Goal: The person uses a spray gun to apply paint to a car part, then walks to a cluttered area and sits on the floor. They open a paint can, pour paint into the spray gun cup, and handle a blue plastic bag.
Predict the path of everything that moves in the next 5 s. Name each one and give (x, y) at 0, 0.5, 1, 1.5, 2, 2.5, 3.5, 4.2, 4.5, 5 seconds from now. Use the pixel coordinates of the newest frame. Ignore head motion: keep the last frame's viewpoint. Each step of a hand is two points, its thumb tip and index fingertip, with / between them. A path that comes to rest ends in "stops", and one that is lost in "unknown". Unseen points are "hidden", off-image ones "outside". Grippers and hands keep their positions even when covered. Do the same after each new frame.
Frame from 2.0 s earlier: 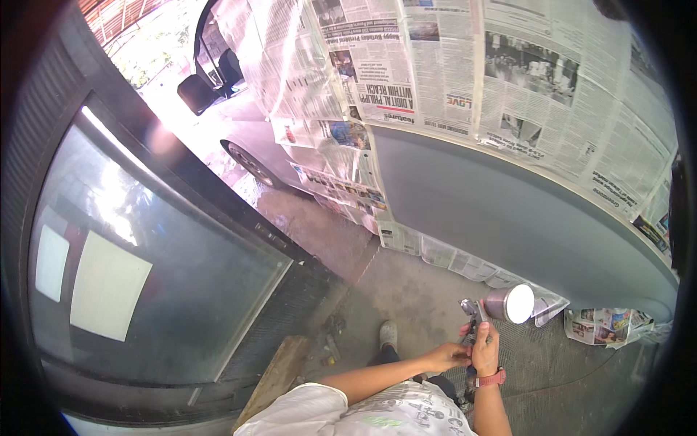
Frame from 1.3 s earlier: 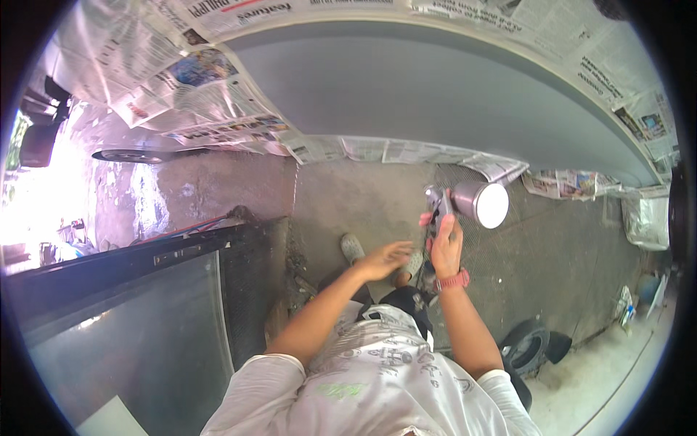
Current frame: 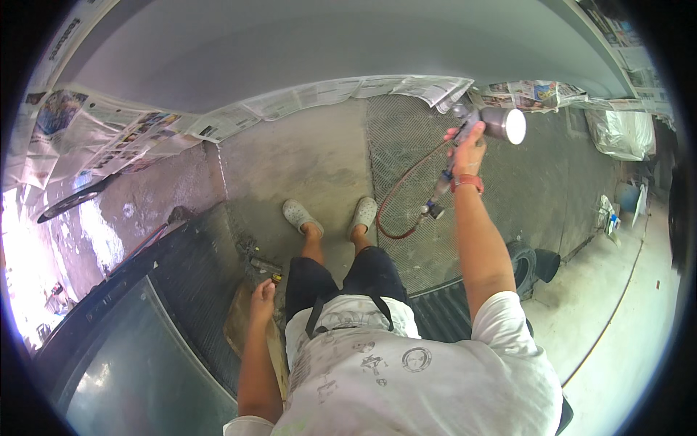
metal spray gun with white-lidded cup: (479, 123) (516, 132) (303, 128) (428, 95) (559, 133) (400, 96) (556, 114) (561, 85) (376, 50) (526, 58)
red air hose: (387, 202) (375, 181) (434, 175) (394, 225) (416, 201) (467, 166) (440, 218) (452, 239) (509, 198) (450, 233)
left hand: (273, 285)/(270, 279) (289, 286)/(284, 282) (287, 284)/(283, 279) (293, 279)/(289, 276) (299, 267)/(295, 263) (290, 273)/(287, 270) (290, 258)/(285, 254) (287, 261)/(282, 258) (284, 259)/(280, 256) (287, 267)/(281, 264)
right hand: (482, 122)/(460, 122) (524, 129)/(503, 121) (292, 141)/(288, 135) (428, 98)/(403, 110) (565, 128)/(543, 123) (394, 107)/(375, 111) (561, 123)/(532, 119) (571, 94)/(531, 81) (375, 69)/(334, 74) (537, 69)/(492, 58)

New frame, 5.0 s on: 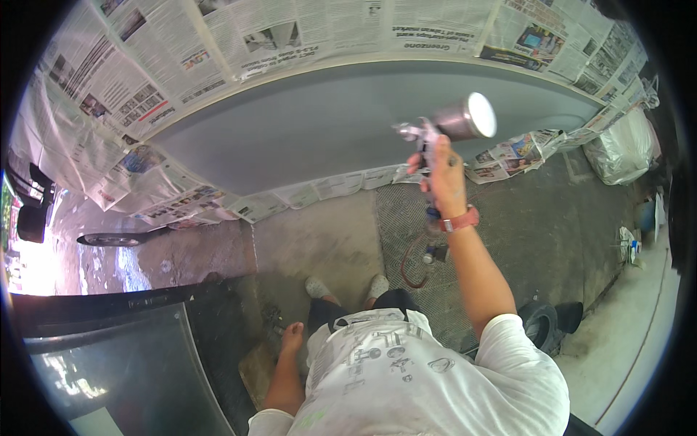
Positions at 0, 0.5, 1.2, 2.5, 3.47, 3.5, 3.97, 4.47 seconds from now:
metal spray gun with white-lidded cup: (438, 130) (556, 158) (365, 209) (495, 325) (573, 301) (576, 300) (597, 288) (604, 281)
red air hose: (404, 267) (433, 249) (455, 231) (541, 238) (569, 227) (572, 226) (578, 186) (588, 142)
left hand: (301, 324)/(297, 323) (303, 319)/(299, 318) (313, 323)/(305, 321) (421, 225)/(409, 224) (539, 207)/(529, 203) (543, 208)/(534, 204) (567, 211)/(560, 208) (594, 199)/(588, 197)
right hand: (441, 135)/(419, 140) (558, 155)/(540, 157) (361, 221)/(356, 211) (488, 321)/(489, 320) (568, 292)/(572, 298) (572, 291)/(576, 298) (595, 279)/(593, 285) (602, 271)/(599, 277)

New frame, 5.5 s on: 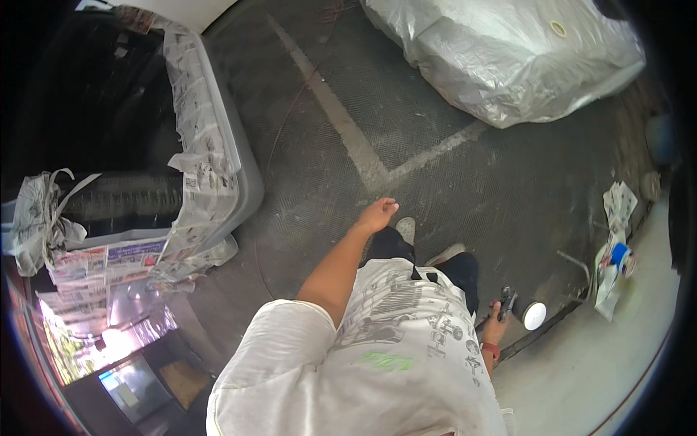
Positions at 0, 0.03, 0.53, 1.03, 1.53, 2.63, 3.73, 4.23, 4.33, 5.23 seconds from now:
metal spray gun with white-lidded cup: (516, 306) (519, 300) (561, 228) (512, 200) (440, 211) (389, 188) (210, 45) (193, 73) (205, 75) outside
red air hose: (272, 153) (272, 154) (290, 145) (347, 165) (347, 129) (312, 109) (263, 32) (349, 16) (376, 51) (376, 51)
left hand: (393, 209)/(389, 206) (397, 201)/(393, 199) (400, 252)/(389, 253) (458, 237)/(443, 238) (465, 209)/(463, 215) (389, 189)/(406, 195) (213, 43)/(222, 51) (195, 72)/(196, 77) (204, 76)/(205, 81) outside/(228, 3)
right hand: (498, 303)/(498, 302) (501, 296)/(500, 295) (550, 237)/(554, 229) (515, 214)/(509, 202) (457, 236)/(440, 221) (492, 217)/(490, 214) (317, 46)/(324, 52) (331, 3)/outside (339, 6)/(350, 5) outside

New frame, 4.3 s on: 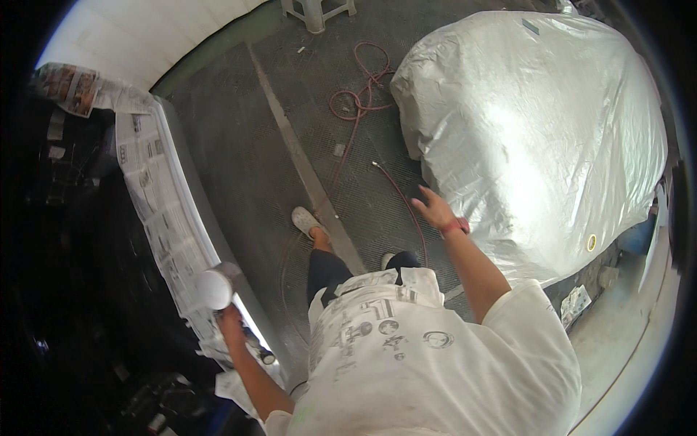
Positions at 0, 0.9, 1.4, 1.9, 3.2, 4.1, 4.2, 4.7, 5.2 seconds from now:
metal spray gun with white-lidded cup: (225, 294) (223, 81) outside outside outside outside outside outside (569, 7)
left hand: (226, 297)/(231, 308) (222, 83)/(220, 91) outside outside outside outside outside outside (570, 7)/(568, 7)
right hand: (413, 200)/(422, 185) (376, 73)/(385, 78) (397, 71)/(403, 85) (405, 30)/(408, 42) (531, 18)/(533, 26) (549, 16)/(548, 21) (557, 25)/(557, 30) (598, 36)/(600, 40) (588, 35)/(588, 39)

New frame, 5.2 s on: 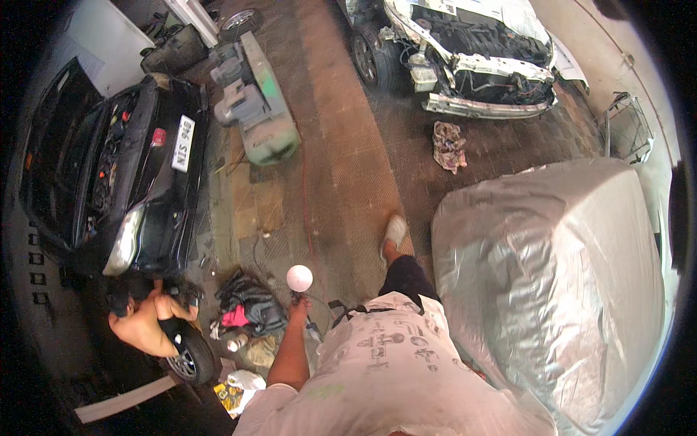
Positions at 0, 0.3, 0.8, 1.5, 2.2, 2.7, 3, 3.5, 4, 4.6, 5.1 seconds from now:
metal spray gun with white-lidded cup: (297, 287) (295, 214) (303, 60) (272, 12) outside outside outside outside outside outside outside
left hand: (303, 297)/(305, 299) (301, 223)/(300, 227) (296, 62)/(295, 62) (273, 10)/(269, 17) outside outside outside outside outside outside outside
right hand: (450, 354)/(458, 350) (462, 229)/(472, 230) (394, 52)/(396, 51) outside outside/(344, 2) outside outside outside outside outside outside

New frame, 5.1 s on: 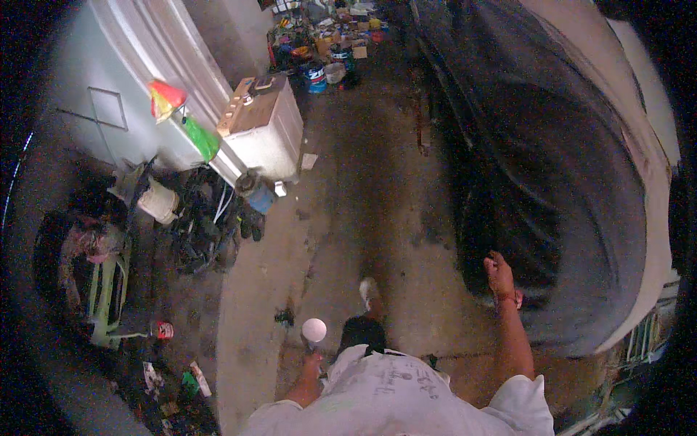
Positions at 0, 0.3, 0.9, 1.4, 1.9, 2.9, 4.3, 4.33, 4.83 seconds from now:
metal spray gun with white-lidded cup: (313, 337) (330, 270) (346, 174) (342, 118) (342, 80) (368, 38) (378, 22) (379, 22) (391, 15)
left hand: (320, 351)/(317, 351) (335, 284)/(332, 286) (347, 180)/(346, 187) (347, 120)/(347, 126) (343, 79)/(342, 83) (368, 37)/(367, 40) (381, 20)/(381, 23) (383, 20)/(383, 22) (394, 13)/(394, 15)
right hand: (487, 262)/(490, 255) (462, 284)/(465, 280) (472, 165)/(477, 166) (428, 95)/(432, 96) (428, 72)/(432, 75) (414, 23)/(417, 26) (398, 5)/(398, 7) (397, 5)/(397, 7) (387, 4)/(386, 5)

